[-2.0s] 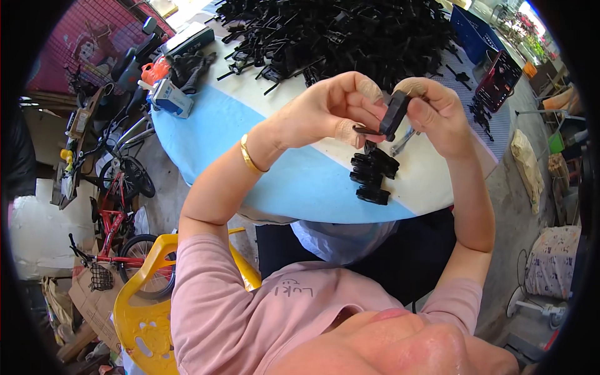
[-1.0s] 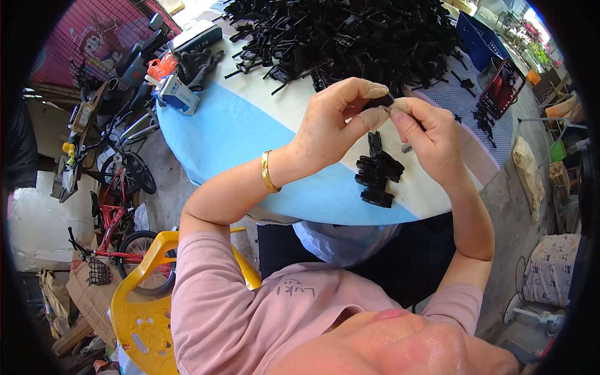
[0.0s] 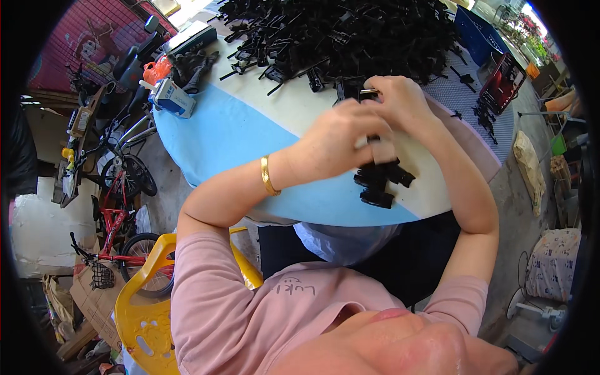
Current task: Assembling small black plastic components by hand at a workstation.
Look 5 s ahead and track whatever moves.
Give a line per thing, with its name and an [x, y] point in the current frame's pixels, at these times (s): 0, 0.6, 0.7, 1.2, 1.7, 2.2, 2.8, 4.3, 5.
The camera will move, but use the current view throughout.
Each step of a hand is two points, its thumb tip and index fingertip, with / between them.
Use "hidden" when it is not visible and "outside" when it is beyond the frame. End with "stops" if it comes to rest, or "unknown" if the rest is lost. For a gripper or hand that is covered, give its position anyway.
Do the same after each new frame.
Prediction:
slim metal trimming knife: [371, 92] [389, 84] [391, 79] [375, 93] [404, 124] [397, 135] [394, 133] [396, 134] [391, 92]
black plastic component: hidden [364, 89] [362, 79] [358, 90] [373, 105] [363, 86] [361, 86] [357, 85] [365, 115]
left hand: [381, 150]/[384, 131] [347, 99]/[355, 83] [346, 84]/[350, 67] [344, 75]/[352, 76] [364, 115]/[377, 88] [361, 98]/[362, 71] [363, 99]/[362, 79] [366, 100]/[368, 74] [366, 127]/[372, 81]
right hand: [367, 103]/[372, 87] [377, 93]/[382, 78] [376, 93]/[380, 74] [364, 100]/[369, 80] [385, 102]/[376, 86] [382, 90]/[373, 92] [375, 94]/[367, 96] [376, 91]/[367, 99] [388, 112]/[383, 92]

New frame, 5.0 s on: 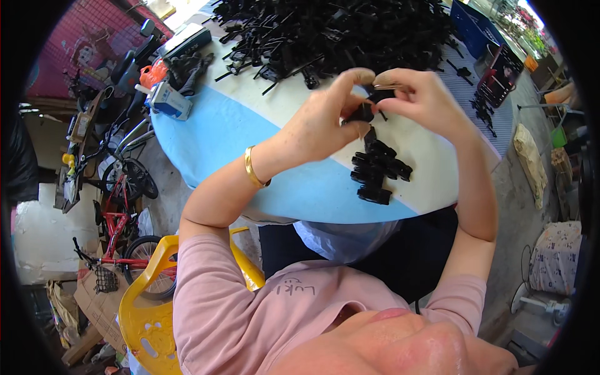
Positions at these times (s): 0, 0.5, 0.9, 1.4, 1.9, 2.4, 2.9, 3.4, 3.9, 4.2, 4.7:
slim metal trimming knife: [387, 87] [388, 98] [389, 108] [390, 120] [386, 130] [371, 81] [389, 128] [395, 132] [392, 134] [418, 127] [372, 103]
black plastic component: [361, 112] [369, 173] [357, 185] stops
black plastic component: hidden [362, 105] [369, 59] [340, 71] [345, 79] [358, 87] [377, 106] [356, 83] [350, 90] [359, 105] [368, 161]
left hand: [362, 124]/[367, 77] [369, 180]/[400, 144] [367, 116]/[363, 50] [353, 88]/[350, 56] [354, 92]/[355, 71] [359, 101]/[354, 50] [362, 112]/[372, 97] [360, 95]/[356, 77] [358, 99]/[356, 80] [370, 110]/[365, 90] [356, 90]/[358, 78]
right hand: [385, 108]/[379, 88] [373, 110]/[365, 96] [376, 67]/[377, 52] [373, 75]/[358, 71] [364, 86]/[354, 89] [360, 94]/[361, 81] [388, 99]/[378, 87] [379, 90]/[375, 94] [370, 93]/[366, 99] [389, 100]/[384, 93] [379, 105]/[381, 99]

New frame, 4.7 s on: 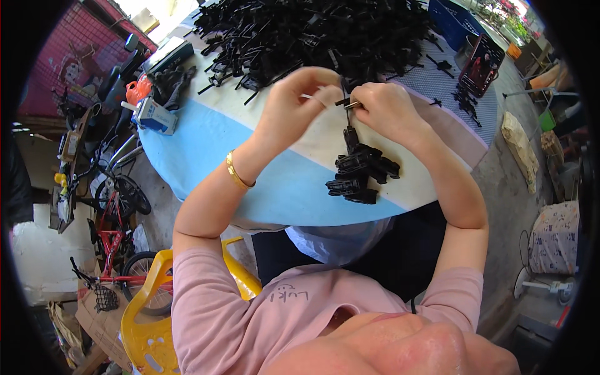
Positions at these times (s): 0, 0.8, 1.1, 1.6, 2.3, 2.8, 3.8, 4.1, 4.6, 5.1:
slim metal trimming knife: [353, 105] [346, 126] [375, 128] [373, 132] [372, 137] [391, 119] [386, 128] [377, 133] [391, 130] [370, 82]
black plastic component: [344, 99] [348, 98] [331, 85] [333, 85] [330, 90] [357, 89] [337, 85] [337, 92] [332, 105] [342, 161]
left hand: [335, 93]/[336, 82] [331, 102]/[350, 78] [337, 102]/[344, 69] [339, 103]/[342, 74] [346, 106]/[337, 79] [341, 115]/[338, 68] [337, 100]/[326, 96] [343, 105]/[340, 81] [349, 111]/[334, 88] [349, 121]/[333, 64]
right hand: [360, 107]/[362, 100] [353, 124]/[353, 119] [357, 88]/[345, 88] [355, 94]/[341, 92] [354, 94]/[343, 95] [367, 82]/[364, 70] [371, 89]/[361, 85] [358, 99]/[352, 102] [368, 104]/[363, 102] [362, 92]/[362, 89]

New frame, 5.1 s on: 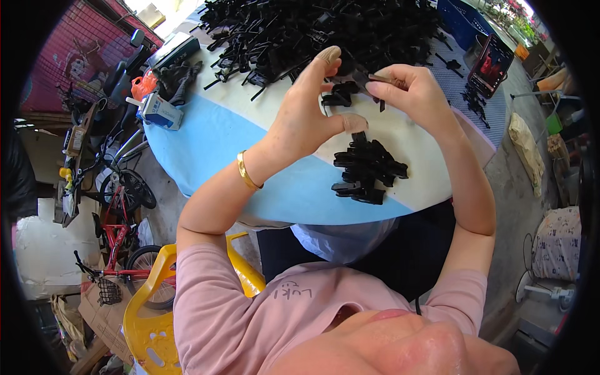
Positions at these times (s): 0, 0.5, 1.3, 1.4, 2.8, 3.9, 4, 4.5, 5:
slim metal trimming knife: [380, 79] [380, 121] [385, 130] [383, 131] [390, 134] [351, 97] [357, 95] [368, 100] [384, 133]
black plastic component: [360, 77] [335, 76] [340, 83] [340, 84] [349, 84] [384, 176] [373, 183] stops
black plastic component: hidden hidden hidden hidden hidden [331, 101] [335, 102] [336, 79] [334, 85]
left hand: [358, 119]/[342, 60] [345, 93]/[342, 56] [347, 99]/[345, 75] [348, 99]/[346, 76] [351, 101]/[344, 92] [384, 181]/[400, 157] [379, 155]/[384, 135] [333, 80]/[341, 52] [350, 101]/[341, 75]
right hand: [372, 89]/[372, 86] [367, 80]/[352, 81] [362, 92]/[350, 92] [361, 92]/[350, 92] [374, 88]/[366, 91] [352, 103]/[360, 96] [357, 101]/[363, 95] [363, 105]/[362, 97] [357, 92]/[349, 90]

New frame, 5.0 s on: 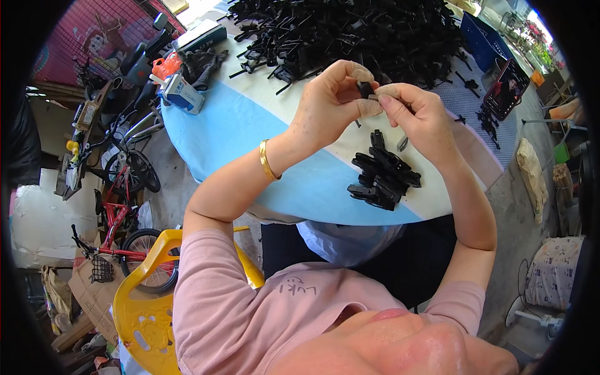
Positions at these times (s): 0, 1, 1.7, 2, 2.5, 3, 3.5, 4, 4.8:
slim metal trimming knife: [403, 141] [404, 136] [415, 135] [409, 131] [401, 142] [435, 132] [372, 105] [407, 130] [397, 141]
black plastic component: [365, 89] [378, 80] [380, 94] [375, 93] [363, 99] [362, 103] [372, 134] stops
black plastic component: hidden hidden hidden hidden hidden hidden [358, 81] [375, 86] [373, 85]
left hand: [375, 106]/[369, 81] [377, 108]/[371, 59] [378, 108]/[370, 97] [376, 107]/[377, 83] [372, 109]/[372, 90] [373, 120]/[374, 88] [361, 91]/[358, 64] [369, 100]/[366, 74] [369, 97]/[371, 83]
right hand: [383, 99]/[375, 97] [387, 101]/[387, 86] [398, 99]/[393, 102] [392, 101]/[388, 106] [385, 102]/[380, 108] [402, 105]/[404, 108] [368, 112]/[370, 103] [387, 86]/[384, 91] [379, 96]/[375, 104]

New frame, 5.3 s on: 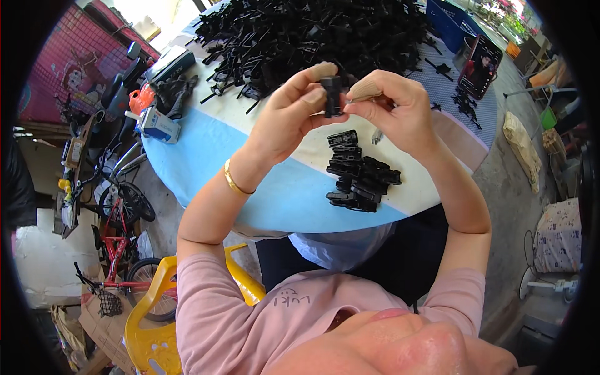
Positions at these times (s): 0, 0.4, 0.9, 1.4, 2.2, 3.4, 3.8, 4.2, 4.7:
slim metal trimming knife: [378, 134] [379, 133] [370, 146] [416, 112] [391, 56] [365, 147] [349, 104] [380, 126] [381, 134]
black plastic component: [332, 96] [336, 103] [325, 100] [335, 113] [345, 142] [345, 142] [345, 142] [345, 142] hidden
black plastic component: hidden hidden hidden hidden [357, 97] [328, 97] [330, 98] [341, 98] [352, 120]
left hand: [319, 89]/[332, 69] [348, 120]/[347, 90] [339, 111]/[335, 94] [346, 119]/[345, 96] [340, 97]/[341, 82] [341, 110]/[335, 93] [344, 112]/[327, 66] [344, 119]/[331, 62] [343, 129]/[349, 121]
right hand: [350, 109]/[353, 91] [344, 108]/[351, 99] [345, 103]/[338, 107] [385, 75]/[381, 73] [390, 64]/[389, 48] [347, 101]/[337, 103] [342, 108]/[344, 96] [352, 103]/[351, 86] [362, 122]/[350, 106]

